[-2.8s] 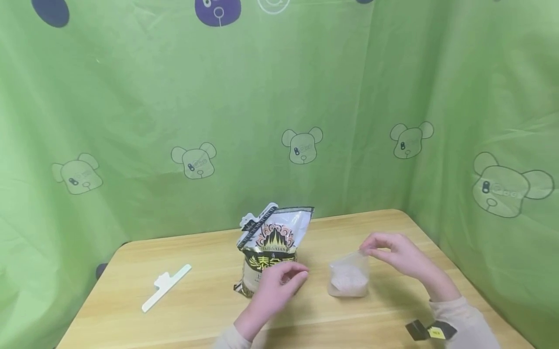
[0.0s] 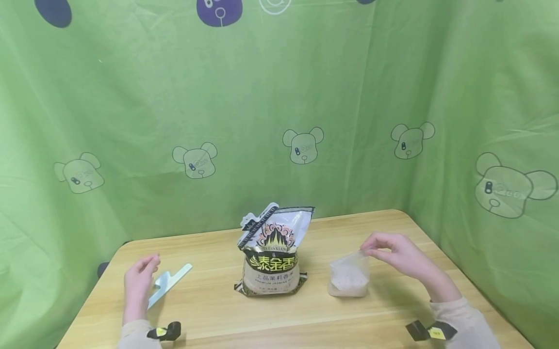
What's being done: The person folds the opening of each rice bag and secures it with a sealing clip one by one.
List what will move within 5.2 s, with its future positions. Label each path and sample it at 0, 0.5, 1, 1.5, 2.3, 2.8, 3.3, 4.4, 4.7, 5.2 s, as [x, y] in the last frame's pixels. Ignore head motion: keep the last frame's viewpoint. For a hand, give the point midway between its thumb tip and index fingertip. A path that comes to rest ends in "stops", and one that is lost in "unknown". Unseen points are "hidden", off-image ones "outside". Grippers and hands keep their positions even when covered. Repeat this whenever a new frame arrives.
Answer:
light teal sealing clip: [168, 284] [168, 284] [167, 284] [169, 283] [170, 281] [170, 279] [170, 262] [174, 242] [182, 239] [197, 239]
left hand: [172, 253] [174, 262] [179, 270] [182, 271] [182, 271] [184, 265] [185, 250] [191, 231] [195, 230] [213, 229]

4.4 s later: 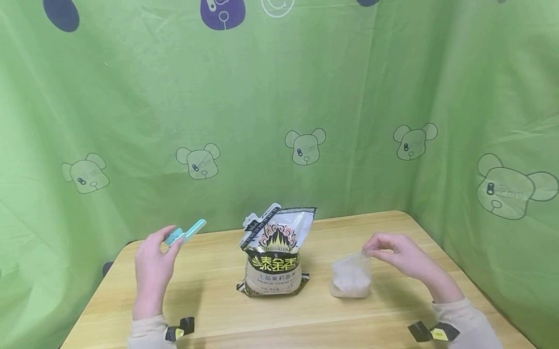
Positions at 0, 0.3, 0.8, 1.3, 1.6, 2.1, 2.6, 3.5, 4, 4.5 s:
light teal sealing clip: [183, 238] [189, 234] [204, 234] [233, 237] [251, 243] [285, 259] [304, 266] [330, 255] [335, 255] [335, 258]
left hand: [194, 231] [199, 230] [216, 229] [244, 234] [262, 240] [298, 254] [316, 261] [339, 249] [342, 252] [343, 257]

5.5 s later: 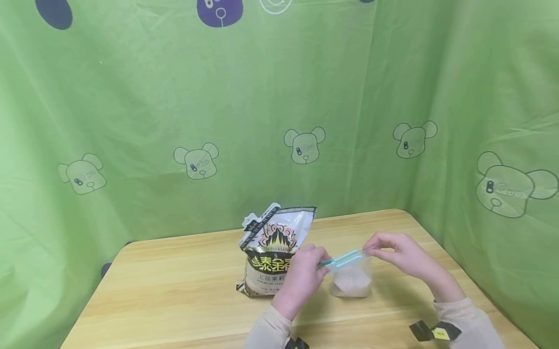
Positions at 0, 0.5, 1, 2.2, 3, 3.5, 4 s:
light teal sealing clip: [335, 262] [337, 260] [339, 260] [345, 260] [349, 259] stops
left hand: [343, 263] [345, 262] [347, 263] [354, 262] stops
right hand: [379, 250] [379, 249] [380, 249] [387, 248] [390, 240] [388, 255] [385, 258]

